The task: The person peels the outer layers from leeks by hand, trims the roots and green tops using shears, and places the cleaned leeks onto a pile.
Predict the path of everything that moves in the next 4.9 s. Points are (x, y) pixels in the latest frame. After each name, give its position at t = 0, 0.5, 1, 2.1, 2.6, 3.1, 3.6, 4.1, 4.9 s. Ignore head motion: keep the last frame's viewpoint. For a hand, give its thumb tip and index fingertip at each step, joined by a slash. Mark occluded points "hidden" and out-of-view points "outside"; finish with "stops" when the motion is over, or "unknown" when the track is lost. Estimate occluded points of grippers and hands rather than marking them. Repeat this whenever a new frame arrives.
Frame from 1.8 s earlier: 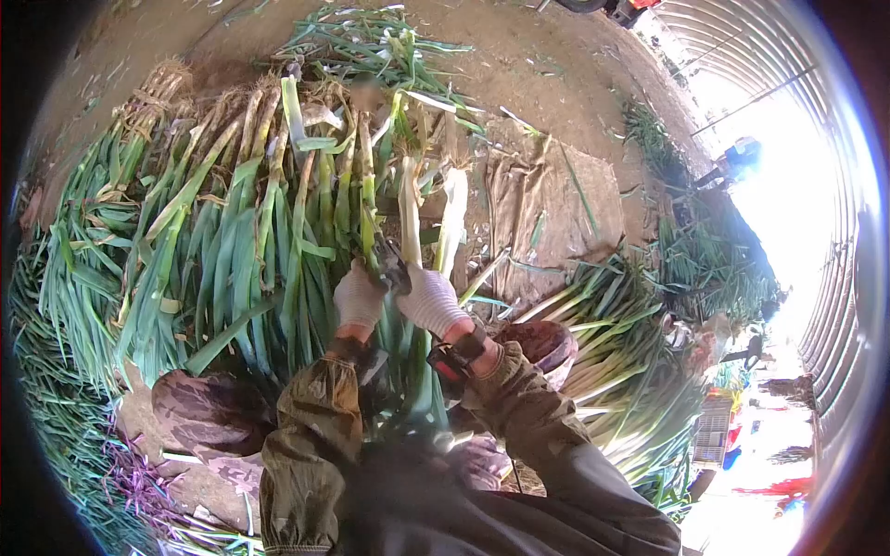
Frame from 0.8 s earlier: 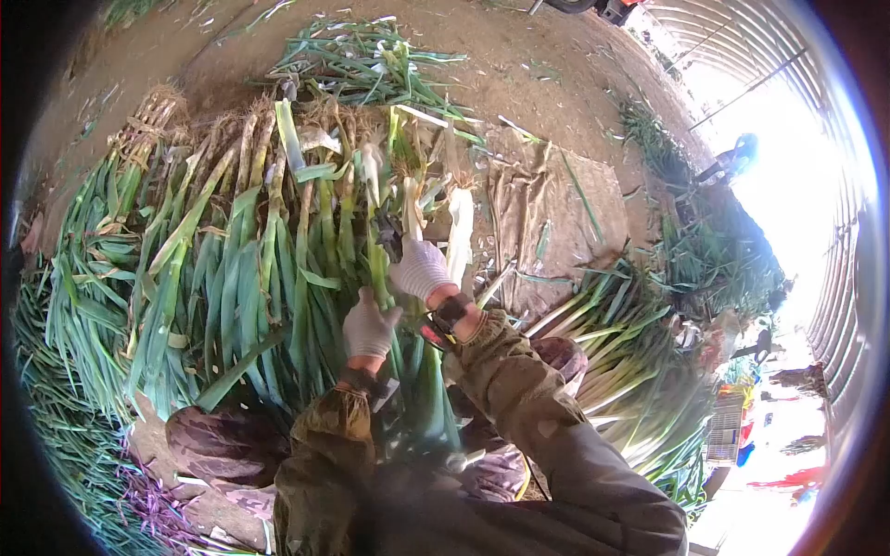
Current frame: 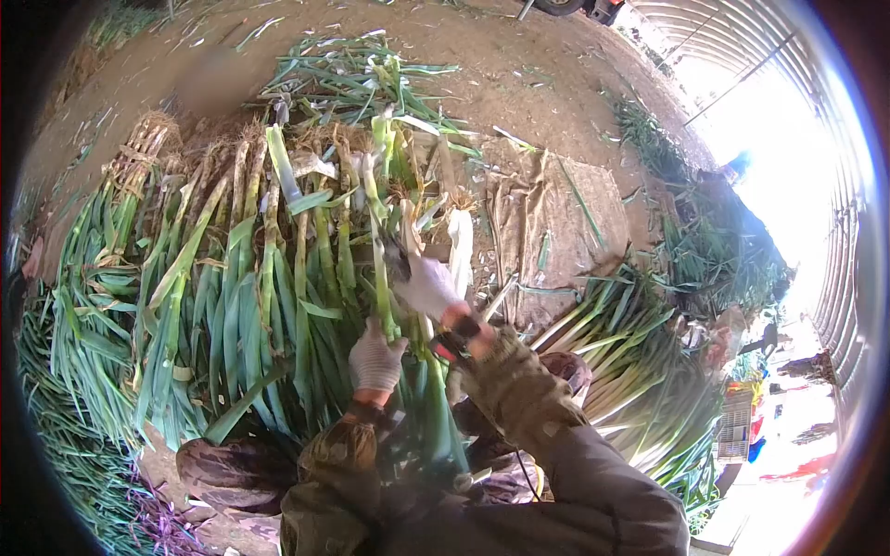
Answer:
dark metal shears-like peeling tool: (395, 256) (404, 322) (412, 350) (425, 403) (415, 373) (395, 300) (390, 282) (384, 325) (395, 368)
leek: (381, 278) (394, 301) stops
leek: (346, 261) (343, 255) (373, 307) (378, 331) (381, 331) (379, 328) (376, 323) (386, 322) (386, 322)
leek: (327, 259) (327, 259) (327, 259) (327, 259) (327, 259) (327, 259) (327, 259) (329, 274) (339, 283)
left hand: (404, 340)/(381, 324) (359, 285)/(349, 269) (403, 348)/(391, 322) (382, 358)/(379, 353) (386, 356)/(381, 351) (387, 356)/(383, 348) (388, 357)/(389, 355) (351, 323)/(345, 315) (346, 329)/(336, 321)
right hand: (399, 283)/(411, 267) (419, 361)/(429, 333) (417, 387)/(416, 360) (436, 435)/(444, 397) (426, 406)/(437, 377) (400, 329)/(414, 313) (391, 307)/(405, 292) (393, 360)/(397, 336) (406, 407)/(413, 373)

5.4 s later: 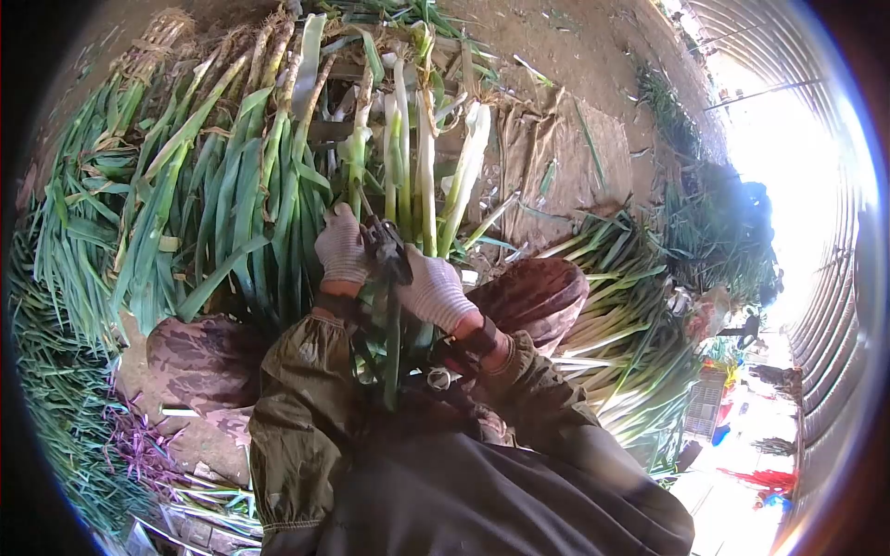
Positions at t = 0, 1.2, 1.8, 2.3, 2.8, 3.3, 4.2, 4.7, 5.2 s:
dark metal shears-like peeling tool: (389, 250) (378, 174) (380, 106) (431, 188) (354, 234) (373, 270) (346, 157) (339, 204) (357, 267)
leek: (355, 188) (356, 175) (358, 165) (389, 183) (383, 154) stops
thin leek: (293, 181) (293, 181) (293, 181) (293, 181) (303, 169) (332, 199) (328, 187) (342, 163) (342, 163)
leek: (271, 160) (271, 160) (271, 160) (271, 160) (271, 160) (271, 160) (271, 160) (271, 160) (301, 179)
left hand: (363, 224)/(346, 213) (365, 224)/(349, 212) (364, 225)/(351, 218) (400, 246)/(385, 233) (307, 203)/(287, 188) (340, 243)/(328, 232) (343, 244)/(330, 228) (285, 186)/(270, 168) (310, 224)/(291, 210)
right hand: (395, 283)/(410, 253) (381, 205)/(399, 187) (378, 123)/(396, 119) (426, 217)/(435, 196) (365, 272)/(370, 243) (387, 305)/(391, 278) (346, 180)/(362, 170) (346, 241)/(353, 210) (365, 305)/(373, 263)

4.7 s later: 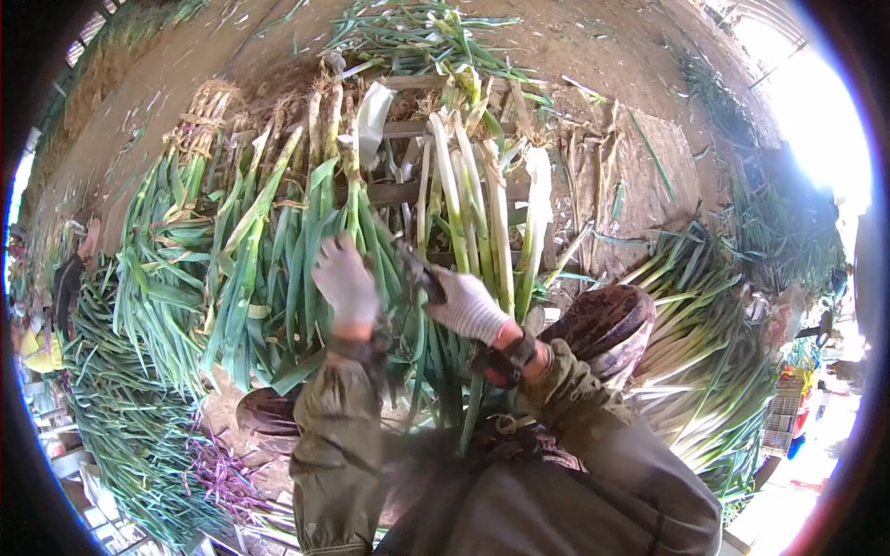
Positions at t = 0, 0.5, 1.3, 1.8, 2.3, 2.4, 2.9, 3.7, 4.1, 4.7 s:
dark metal shears-like peeling tool: (419, 271) (441, 330) (421, 270) (397, 216) (387, 182) (391, 190) (416, 251) (450, 297) (447, 360) (434, 357)
leek: (353, 208) (379, 247) (387, 257) (387, 257) (392, 254) (398, 256) (447, 243) (456, 250) stops
thick leek: hidden hidden hidden hidden hidden hidden (353, 203) (394, 239) (377, 265) (379, 269)
left hand: (365, 257)/(348, 242) (393, 289)/(373, 276) (404, 309)/(383, 295) (404, 308)/(385, 295) (408, 309)/(390, 295) (413, 312)/(396, 296) (468, 357)/(457, 345) (408, 293)/(390, 273) (402, 310)/(373, 289) (412, 312)/(375, 285)
right hand: (429, 306)/(432, 275) (450, 365)/(456, 324) (432, 301)/(440, 276) (409, 244)/(417, 228) (388, 205)/(404, 197) (396, 211)/(410, 200) (429, 288)/(437, 263) (452, 335)/(461, 294) (458, 396)/(465, 351) (446, 392)/(454, 352)

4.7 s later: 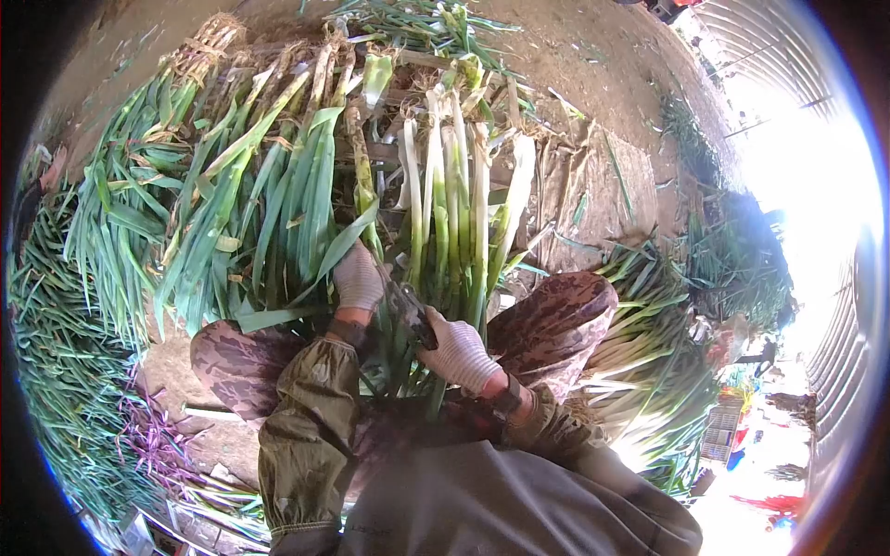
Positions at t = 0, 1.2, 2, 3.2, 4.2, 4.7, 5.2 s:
dark metal shears-like peeling tool: (410, 311) (391, 218) (408, 222) (391, 293) (357, 182) (358, 151) (389, 208)
thick leek: (367, 215) (364, 215) (377, 217) (404, 191) stops
leek: hidden (312, 131) (312, 131) (332, 204) (330, 193) (333, 190) (381, 212)
left hand: (387, 268)/(354, 235) (389, 268)/(364, 239) (402, 271)/(380, 248) (347, 272)/(341, 251) (347, 271)/(331, 234) (349, 270)/(336, 232) (395, 300)/(393, 270)
right hand: (420, 348)/(430, 309) (390, 242)/(406, 218) (411, 252)/(421, 233) (395, 326)/(401, 283) (358, 209)/(370, 193) (357, 175)/(368, 162) (395, 243)/(403, 220)

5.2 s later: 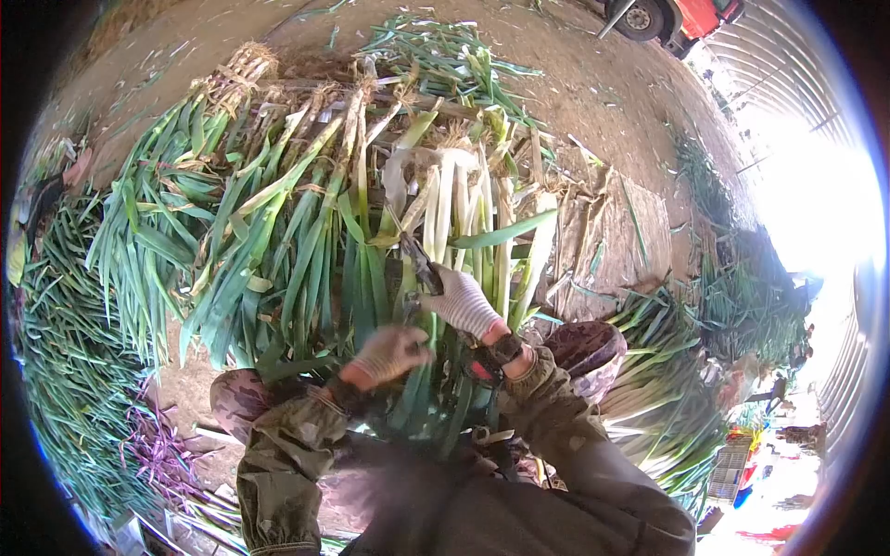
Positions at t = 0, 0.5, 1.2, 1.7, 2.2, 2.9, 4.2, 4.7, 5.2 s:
dark metal shears-like peeling tool: (419, 264) (427, 279) (396, 265) (410, 268) (403, 241) (473, 327) (548, 339) stops
leek: (413, 271) (418, 249) (418, 249) (418, 249) (418, 249) (418, 249) hidden hidden hidden
leek: (364, 215) (371, 216) (375, 264) (380, 267) (382, 267) (408, 283) (450, 292) (434, 300) (563, 304)
left hand: (421, 351)/(420, 322) (381, 260)/(361, 245) (387, 319)/(367, 302) (393, 324)/(371, 308) (395, 329)/(372, 310) (409, 334)/(390, 310) (442, 371)/(419, 347) (415, 220)/(423, 225) (382, 106)/(379, 116)
right hand: (424, 298)/(432, 276) (421, 313)/(430, 285) (399, 295)/(410, 277) (406, 292)/(418, 273) (401, 269)/(415, 252) (468, 359)/(479, 325) (443, 312)/(444, 310) (434, 329)/(434, 342) (548, 316)/(535, 321)

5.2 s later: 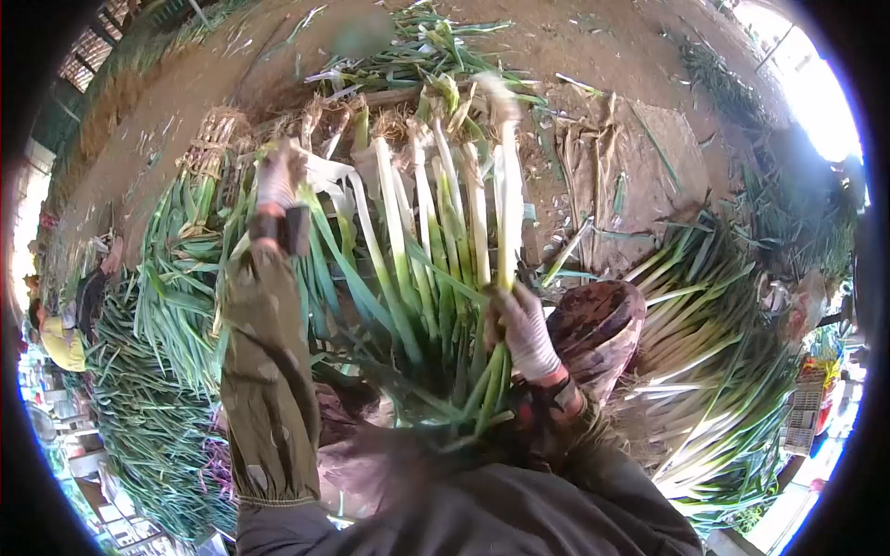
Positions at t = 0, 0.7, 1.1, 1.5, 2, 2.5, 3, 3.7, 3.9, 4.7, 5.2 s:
leek: (506, 271) (519, 256) (519, 256) (519, 256) hidden hidden hidden hidden hidden hidden hidden
small bunch of peeled leeks: (399, 264) (426, 273) (425, 296) (449, 282) (495, 294) (371, 294) (329, 365) (746, 433) (705, 463) (718, 464) (741, 471)
left hand: (291, 136)/(297, 144) (385, 210)/(386, 212) (359, 125)/(360, 133) (362, 103)/(364, 110) (300, 166)/(300, 184) (385, 226)/(385, 217) (365, 275)/(376, 252) (356, 231)/(350, 215) (388, 309)/(387, 300) (411, 300)/(396, 283) (418, 298)/(404, 282)
right hand: (495, 287)/(485, 295) (402, 280)/(406, 272) (410, 307)/(415, 299) (439, 297)/(442, 292) (475, 303)/(475, 284) (365, 326)/(384, 260) (491, 225)/(420, 195) (715, 441)/(720, 453) (673, 452)/(680, 468) (681, 471)/(684, 481) (719, 471)/(719, 465)

